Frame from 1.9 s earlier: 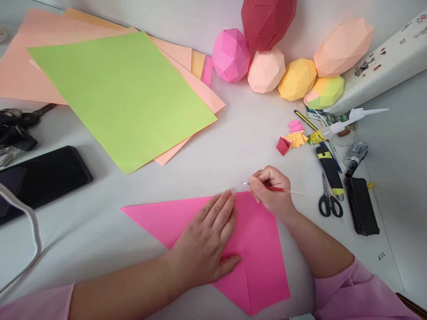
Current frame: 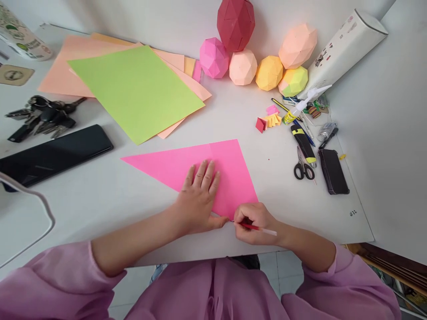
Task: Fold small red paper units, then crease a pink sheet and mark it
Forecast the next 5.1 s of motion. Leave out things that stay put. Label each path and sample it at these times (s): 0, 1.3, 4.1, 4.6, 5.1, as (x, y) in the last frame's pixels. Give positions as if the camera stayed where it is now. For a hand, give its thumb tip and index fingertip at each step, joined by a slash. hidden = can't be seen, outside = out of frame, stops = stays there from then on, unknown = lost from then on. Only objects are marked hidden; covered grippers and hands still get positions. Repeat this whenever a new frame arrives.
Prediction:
thin red pen refill: (254, 228) (254, 226) (278, 170) (274, 133) (259, 176)
small red folded paper: (262, 123) (262, 123) (262, 123) (266, 127) (237, 170)
right hand: (240, 225)/(242, 227) (240, 225)/(242, 227) (273, 158)/(263, 158) (264, 130)/(267, 129) (240, 174)/(243, 168)

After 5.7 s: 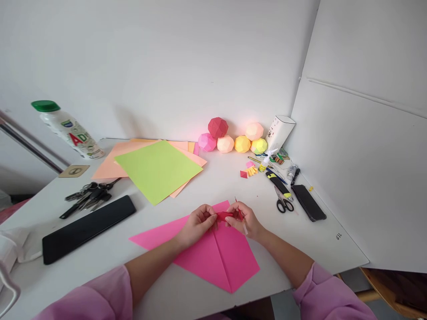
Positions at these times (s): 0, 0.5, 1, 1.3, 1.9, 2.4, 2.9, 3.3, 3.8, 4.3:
large pink paper sheet: (207, 244) (207, 244) (207, 244) (207, 244) (207, 244) (207, 244) (200, 247) (202, 245) (199, 253) (198, 255)
thin red pen refill: (241, 216) (240, 217) (241, 217) (241, 216) (239, 217) (239, 218) (240, 216) (236, 225) (240, 224) (245, 232)
small red folded paper: (224, 215) (224, 218) (223, 218) (223, 217) (220, 225) (220, 222) (224, 222) (227, 228) (228, 240) (227, 236)
left hand: (219, 213)/(213, 218) (220, 220)/(216, 220) (218, 216)/(219, 212) (218, 215)/(220, 209) (219, 216)/(213, 219) (223, 224)/(225, 218) (216, 221)/(218, 206) (224, 254)/(228, 228) (223, 263)/(230, 246) (225, 287)/(231, 241)
right hand: (228, 218)/(229, 213) (226, 221)/(228, 215) (226, 220)/(228, 215) (226, 218)/(230, 214) (225, 220)/(228, 215) (224, 220)/(231, 217) (229, 216)/(229, 218) (232, 222)/(233, 227) (237, 230)/(230, 231) (243, 241)/(232, 238)

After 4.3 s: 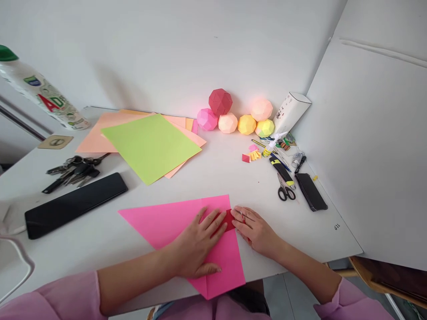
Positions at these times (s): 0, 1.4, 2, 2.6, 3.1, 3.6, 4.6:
thin red pen refill: (244, 218) (235, 205) (236, 206) (236, 206) (236, 206) (236, 205) (240, 200)
small red folded paper: (225, 221) (216, 204) stops
left hand: (220, 269)/(229, 226) (222, 243)/(225, 211) (220, 241)/(225, 210) (221, 241)/(224, 210) (222, 242)/(224, 210) stops
right hand: (241, 227)/(231, 223) (229, 207)/(227, 207) (230, 208)/(228, 208) (230, 208)/(227, 208) (230, 208)/(227, 208) (230, 207)/(228, 207) (230, 203)/(230, 205)

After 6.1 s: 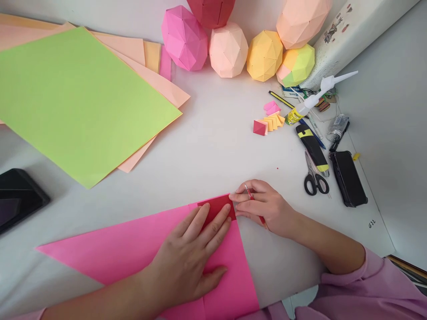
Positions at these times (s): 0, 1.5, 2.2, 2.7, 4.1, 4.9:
thin red pen refill: (254, 203) (224, 200) (223, 198) (223, 199) (222, 199) (216, 189)
left hand: (226, 265)/(231, 221) (233, 277)/(231, 216) stops
right hand: (240, 208)/(235, 212) (198, 201)/(210, 203) (198, 202)/(209, 206) (198, 203)/(209, 207) (198, 203)/(208, 208) (195, 193)/(193, 194)

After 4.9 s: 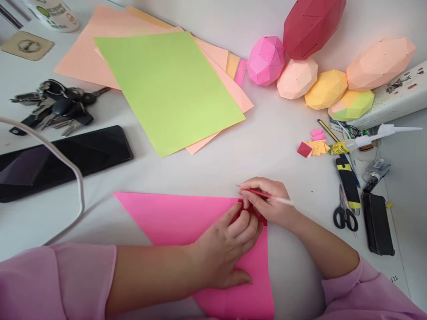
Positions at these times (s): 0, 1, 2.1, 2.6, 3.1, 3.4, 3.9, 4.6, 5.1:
thin red pen refill: (265, 195) (262, 197) (262, 197) (274, 175) (326, 240) outside outside outside outside
left hand: (254, 281)/(263, 224) (254, 280)/(262, 223) (253, 281)/(262, 224) (255, 275)/(261, 222) (264, 246)/(264, 232) (264, 305)/(269, 294) outside outside (245, 319)/outside
right hand: (246, 192)/(241, 192) (244, 199)/(245, 205) (243, 199)/(244, 205) (257, 180)/(258, 183) (309, 235)/(297, 228) outside outside outside outside

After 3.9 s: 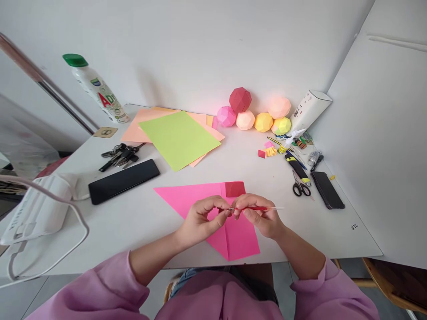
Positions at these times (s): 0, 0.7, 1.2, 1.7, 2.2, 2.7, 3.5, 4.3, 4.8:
left hand: (229, 212)/(231, 213) (226, 213)/(230, 219) (225, 213)/(230, 218) (225, 212)/(230, 215) (226, 212)/(230, 217) (226, 212)/(229, 219) stops

